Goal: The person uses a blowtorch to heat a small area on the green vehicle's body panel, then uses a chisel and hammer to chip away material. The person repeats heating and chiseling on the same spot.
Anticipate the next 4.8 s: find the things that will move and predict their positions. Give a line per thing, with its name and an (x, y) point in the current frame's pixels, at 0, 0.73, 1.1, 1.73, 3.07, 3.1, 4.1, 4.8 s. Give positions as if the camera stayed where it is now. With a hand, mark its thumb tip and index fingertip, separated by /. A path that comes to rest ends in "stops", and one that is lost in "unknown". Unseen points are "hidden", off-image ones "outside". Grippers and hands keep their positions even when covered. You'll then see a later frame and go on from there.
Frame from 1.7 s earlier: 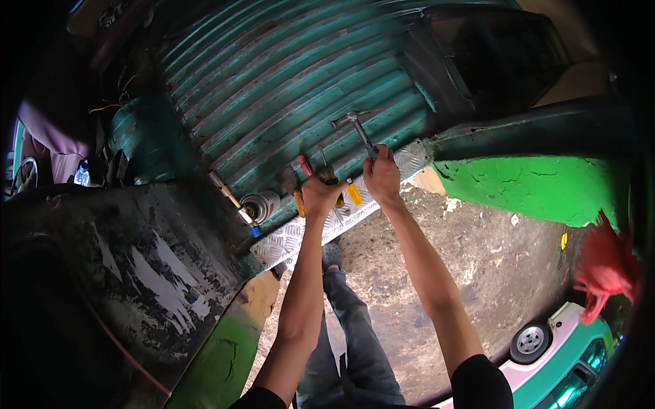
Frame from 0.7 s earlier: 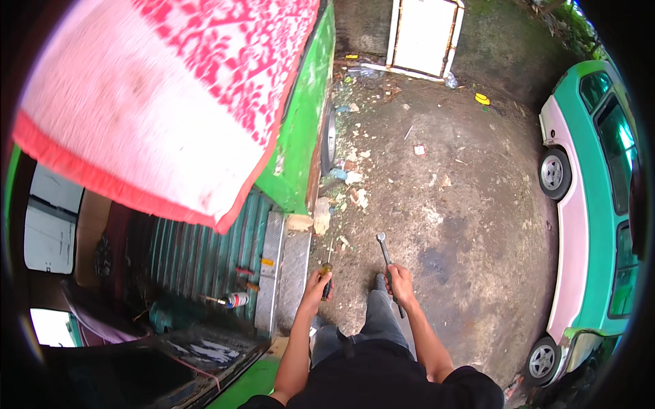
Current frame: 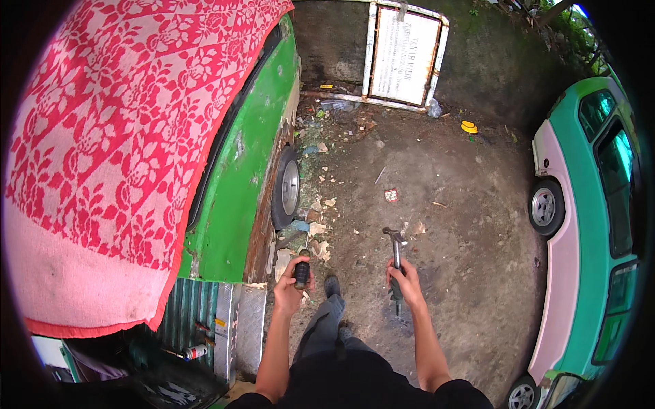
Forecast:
metal hammer with wrapped handle: (396, 268) (385, 157) (376, 122) (362, 79) (322, 42) (322, 42) (314, 41) (314, 40)
black and yellow handled screwdriver (chisel): (303, 266) (313, 124) (314, 97) (314, 58) (293, 33) stops
left hand: (293, 281)/(305, 259) (314, 138)/(317, 118) (327, 107)/(320, 95) (322, 60)/(318, 54) (299, 34)/(299, 31) stops
right hand: (387, 267)/(388, 268) (377, 156)/(376, 156) (369, 121)/(369, 121) (353, 74)/(354, 78) (320, 41)/(319, 47) (319, 41)/(319, 47) (312, 40)/(313, 41) (312, 40)/(314, 42)

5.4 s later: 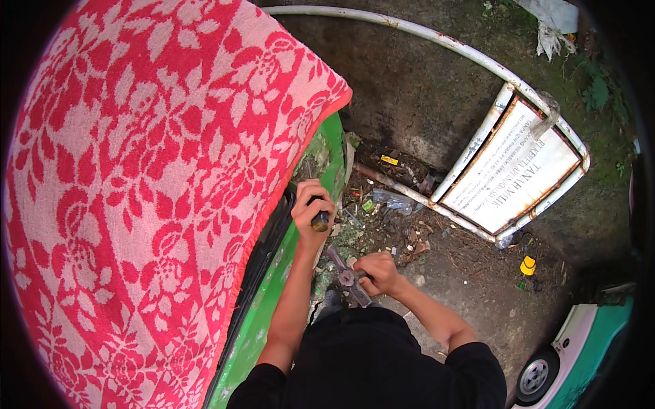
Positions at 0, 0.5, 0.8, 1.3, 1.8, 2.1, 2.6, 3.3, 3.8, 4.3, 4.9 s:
left hand: (335, 200)/(329, 205) (337, 199)/(330, 202) (336, 198)/(330, 203) (332, 189)/(328, 200) stops

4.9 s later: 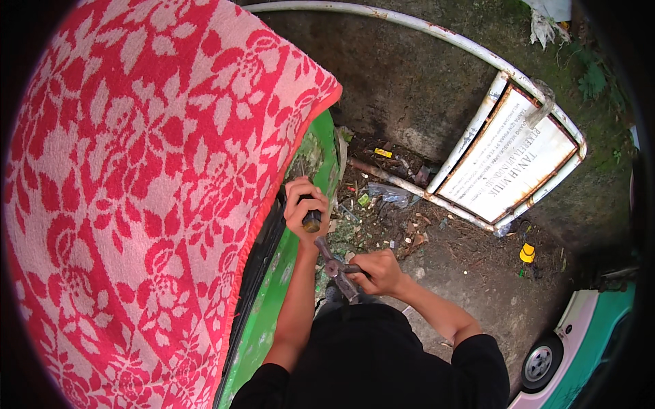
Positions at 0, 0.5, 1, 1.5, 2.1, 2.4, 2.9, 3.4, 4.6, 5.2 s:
metal hammer with wrapped handle: (350, 269) (355, 269) (354, 270) (375, 248) (388, 245) (393, 238) (391, 246) (390, 247) (386, 259) (388, 258)
black and yellow handled screwdriver (chisel): (307, 202) (307, 200) (308, 196) (317, 199) (333, 196) (336, 182) (336, 183) (334, 184) stops
left hand: (324, 190)/(322, 203) (320, 186)/(321, 201) (320, 181)/(321, 197) (335, 198)/(330, 203) (345, 206)/(351, 198) (358, 198)/(361, 193) (353, 193)/(360, 186) (354, 192)/(356, 190) (351, 190)/(354, 188) (354, 187)/(356, 185)
right hand: (347, 275)/(355, 271) (349, 277)/(359, 269) (350, 272)/(362, 261) (369, 255)/(371, 255) (385, 239)/(377, 250) (402, 228)/(388, 237) (400, 224)/(390, 236) (397, 227)/(388, 240) (394, 235)/(386, 248) (397, 235)/(389, 248)

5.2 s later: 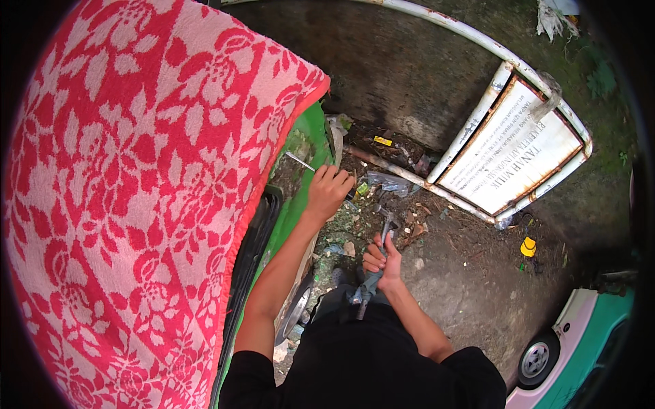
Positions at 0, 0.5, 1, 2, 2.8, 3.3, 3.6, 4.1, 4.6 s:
metal hammer with wrapped handle: (381, 256) (370, 250) (372, 251) (374, 249) (377, 248) (378, 247) (375, 248) stops
right hand: (390, 232)/(381, 245) (378, 226)/(370, 238) (380, 228)/(372, 237) (382, 223)/(374, 232) (387, 223)/(378, 235) (385, 222)/(375, 235) (383, 222)/(373, 234) (381, 223)/(370, 238) (379, 220)/(370, 232)

